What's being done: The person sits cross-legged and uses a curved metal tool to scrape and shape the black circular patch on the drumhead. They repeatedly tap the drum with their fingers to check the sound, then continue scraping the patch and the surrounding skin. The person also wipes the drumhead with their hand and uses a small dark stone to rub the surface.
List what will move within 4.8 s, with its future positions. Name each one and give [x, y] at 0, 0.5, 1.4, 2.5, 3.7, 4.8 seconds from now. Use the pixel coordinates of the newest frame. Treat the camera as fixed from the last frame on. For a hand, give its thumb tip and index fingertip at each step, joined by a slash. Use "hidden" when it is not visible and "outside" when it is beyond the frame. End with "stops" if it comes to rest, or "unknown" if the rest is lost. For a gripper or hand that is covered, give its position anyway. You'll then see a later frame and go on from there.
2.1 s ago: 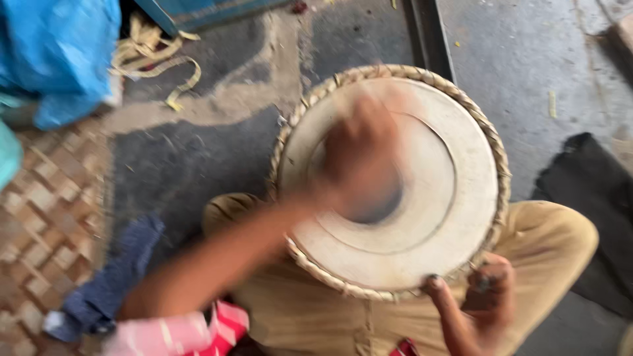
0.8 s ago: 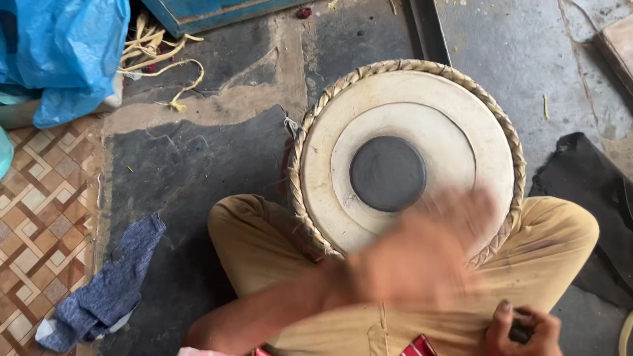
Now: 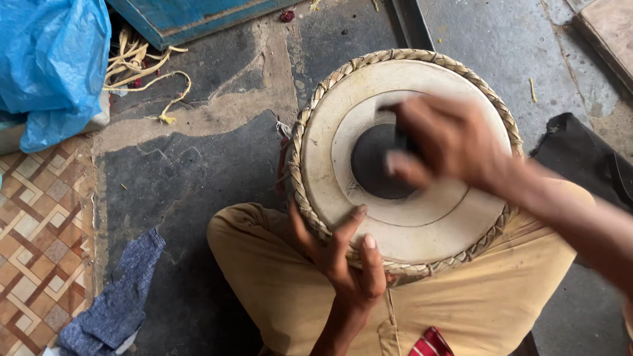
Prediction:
tabla drum with black patch and braided rim: [405, 163] [411, 151] [424, 135] [431, 136] [448, 129] [442, 131]
small dark rubbing stone: [407, 138] [438, 48] [405, 143] [440, 123] [415, 121] hidden
left hand: [368, 241]/[358, 209] [372, 225]/[369, 193] [383, 212]/[382, 196] [417, 211]/[410, 197] [417, 203]/[406, 187] [433, 209]/[417, 205]
right hand: [394, 153]/[404, 114] [416, 97]/[430, 46] [431, 85]/[434, 64] [461, 68]/[467, 47] [451, 65]/[459, 45] [388, 41]/[410, 2]

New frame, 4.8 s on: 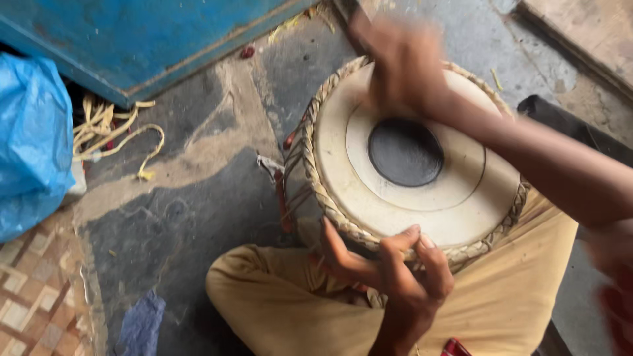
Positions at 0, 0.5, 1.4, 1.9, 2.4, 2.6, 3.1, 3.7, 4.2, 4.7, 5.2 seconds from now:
tabla drum with black patch and braided rim: [415, 161] [410, 154] [412, 142] [401, 153] [397, 149] [394, 162] [398, 151] [391, 156] [393, 166] [400, 176] [403, 178]
small dark rubbing stone: hidden hidden [360, 141] hidden hidden hidden [343, 161] hidden hidden [500, 212] [438, 96]
left hand: [423, 239]/[407, 235] [426, 241]/[406, 234] [422, 224]/[402, 215] [404, 228]/[386, 219] [394, 238]/[381, 234] [396, 240]/[382, 231] [396, 239]/[379, 233] [400, 237]/[383, 229] [403, 265]/[382, 253] [441, 283]/[403, 273] [417, 302]/[361, 281]
right hand: [346, 79]/[359, 39] [346, 121]/[353, 66] [359, 98]/[365, 68] [371, 30]/[379, 13] [336, 150]/[334, 132] [347, 63]/[349, 44] [352, 122]/[346, 103] [372, 81]/[375, 64] [365, 109]/[361, 93] [540, 209]/[503, 186] [428, 87]/[419, 87]

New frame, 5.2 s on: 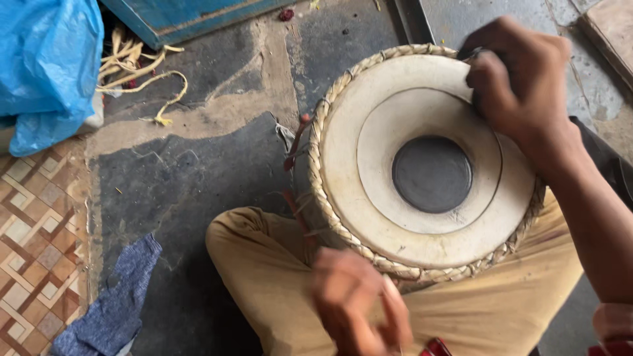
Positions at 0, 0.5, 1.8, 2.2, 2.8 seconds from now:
tabla drum with black patch and braided rim: [427, 163] [430, 155] [442, 139] [430, 155] [428, 157]
small dark rubbing stone: [487, 81] hidden [449, 24] [454, 16] [562, 217]
left hand: [417, 288]/[365, 256] [387, 223]/[333, 176] [399, 202]/[393, 175] [397, 228]/[372, 190] [399, 252]/[350, 203]
right hand: [480, 68]/[468, 69] [401, 92]/[412, 77] [423, 60]/[454, 15] [423, 50]/outside outside/[620, 151]

